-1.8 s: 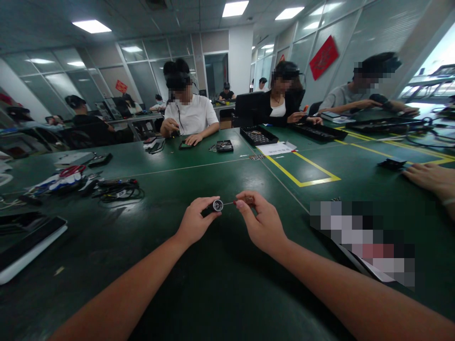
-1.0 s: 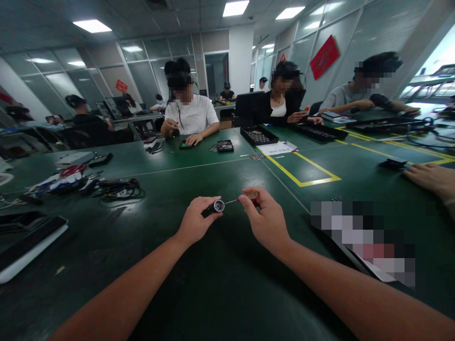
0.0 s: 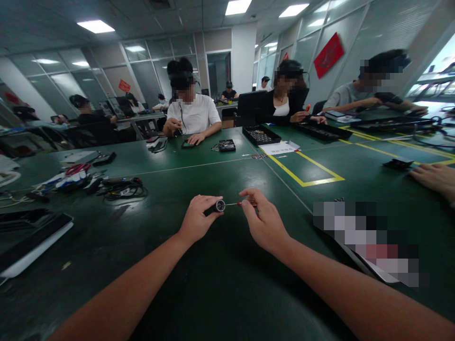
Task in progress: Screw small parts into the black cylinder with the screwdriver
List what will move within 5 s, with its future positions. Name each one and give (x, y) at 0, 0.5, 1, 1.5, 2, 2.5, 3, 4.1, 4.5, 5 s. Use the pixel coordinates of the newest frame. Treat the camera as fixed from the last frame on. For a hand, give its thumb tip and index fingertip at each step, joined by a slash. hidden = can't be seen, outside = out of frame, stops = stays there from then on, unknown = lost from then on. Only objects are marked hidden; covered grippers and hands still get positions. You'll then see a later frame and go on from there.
red-handled screwdriver: (240, 204) (240, 205) (241, 205) (241, 207) (246, 199) (244, 198) (239, 202) (239, 203) (248, 199) (244, 198)
small round metal insert: hidden hidden hidden hidden hidden hidden hidden hidden (221, 208) (235, 210)
right hand: (243, 201)/(237, 196) (244, 199)/(238, 195) (247, 197)/(241, 197) (247, 199)/(242, 197) (256, 187)/(251, 194) (251, 188)/(248, 194) (245, 195)/(239, 202) (246, 199)/(243, 193) (256, 187)/(252, 193) (250, 189)/(246, 195)

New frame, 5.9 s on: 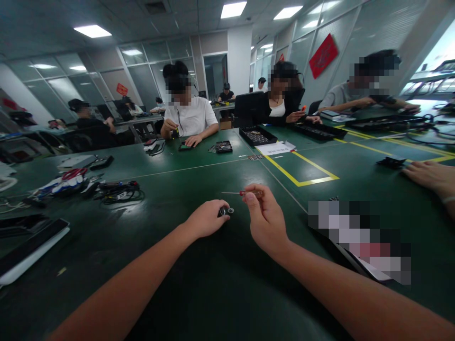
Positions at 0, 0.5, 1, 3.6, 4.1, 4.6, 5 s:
red-handled screwdriver: (241, 193) (239, 194) (239, 195) (234, 201) (234, 201) (233, 204) (232, 197)
black cylinder with silver rim: (223, 211) (226, 210) hidden hidden hidden hidden (158, 212)
left hand: (228, 216)/(231, 211) (233, 216)/(229, 213) (185, 194)/(187, 193) unknown
right hand: (249, 193)/(244, 190) (246, 194)/(241, 191) (246, 194)/(241, 192) (239, 196)/(235, 196) (238, 197)/(234, 197) (234, 199)/(231, 200) (232, 203)/(229, 198)

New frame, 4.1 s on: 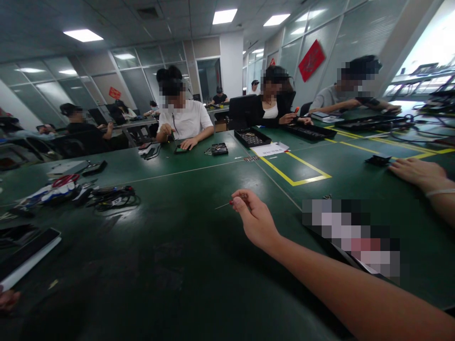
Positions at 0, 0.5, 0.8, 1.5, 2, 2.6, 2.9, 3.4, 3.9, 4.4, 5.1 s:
black cylinder with silver rim: hidden hidden (155, 217) (206, 211) stops
right hand: (235, 198)/(231, 199) (231, 200)/(228, 202) (230, 205)/(226, 200) (235, 199)/(230, 197) (230, 203)/(226, 200) (233, 201)/(223, 207) (231, 204)/(224, 201) (234, 207)/(225, 204) (232, 207)/(226, 200) (234, 202)/(228, 200) (235, 203)/(231, 200)

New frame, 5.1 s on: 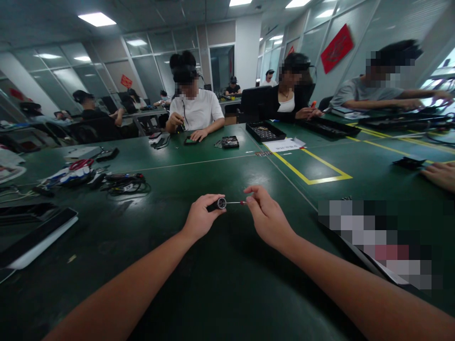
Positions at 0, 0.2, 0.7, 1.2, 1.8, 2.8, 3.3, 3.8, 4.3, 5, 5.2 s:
red-handled screwdriver: (242, 202) (241, 200) (241, 199) (241, 197) (247, 195) (245, 202) (244, 200) (251, 198) (246, 197) (244, 197) (244, 201)
right hand: (249, 197)/(243, 193) (246, 197)/(244, 197) (246, 196)/(245, 195) (248, 192)/(246, 192) (255, 186)/(251, 191) (253, 191)/(249, 196) (253, 191)/(248, 195) (261, 185)/(257, 194) (251, 188)/(248, 193) stops

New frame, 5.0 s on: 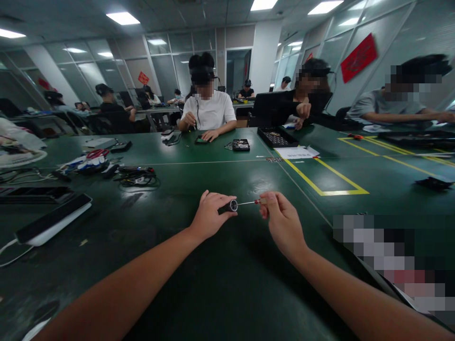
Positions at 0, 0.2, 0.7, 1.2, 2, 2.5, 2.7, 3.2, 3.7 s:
red-handled screwdriver: (257, 201) (256, 205) (257, 204) (255, 201) (259, 201) (257, 201) (257, 201) (261, 199) (271, 196)
black cylinder with silver rim: (229, 207) (229, 209) (228, 207) (227, 206) (228, 205) (229, 208) (230, 208) (226, 206) (220, 193)
small round metal insert: hidden hidden hidden hidden hidden hidden hidden (235, 209) (248, 215)
left hand: (234, 213)/(236, 199) (235, 215)/(237, 201) (235, 214)/(237, 200) (234, 213)/(235, 198) (229, 210)/(235, 198) (232, 213)/(238, 201) (231, 213)/(238, 202) (229, 211)/(234, 200) (227, 196)/(226, 185)
right hand: (267, 193)/(259, 199) (265, 195)/(258, 199) (267, 197)/(262, 196) (265, 195)/(262, 196) (269, 190)/(264, 196) (266, 192)/(261, 198) (264, 192)/(260, 199) (269, 191)/(265, 198) (285, 194)/(276, 194)

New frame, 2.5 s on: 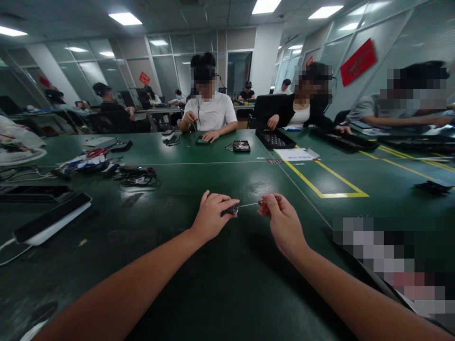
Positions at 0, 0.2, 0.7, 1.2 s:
red-handled screwdriver: (259, 203) (258, 203) (262, 201) (273, 198)
black cylinder with silver rim: (230, 209) (231, 209) (227, 207) (221, 194)
small round metal insert: hidden hidden (236, 210) (250, 216)
left hand: (233, 214)/(239, 202) (232, 214)/(239, 203) (230, 212)/(235, 201) (228, 197)/(227, 186)
right hand: (267, 194)/(262, 199) (266, 194)/(261, 200) (271, 193)/(266, 200) (287, 196)/(278, 196)

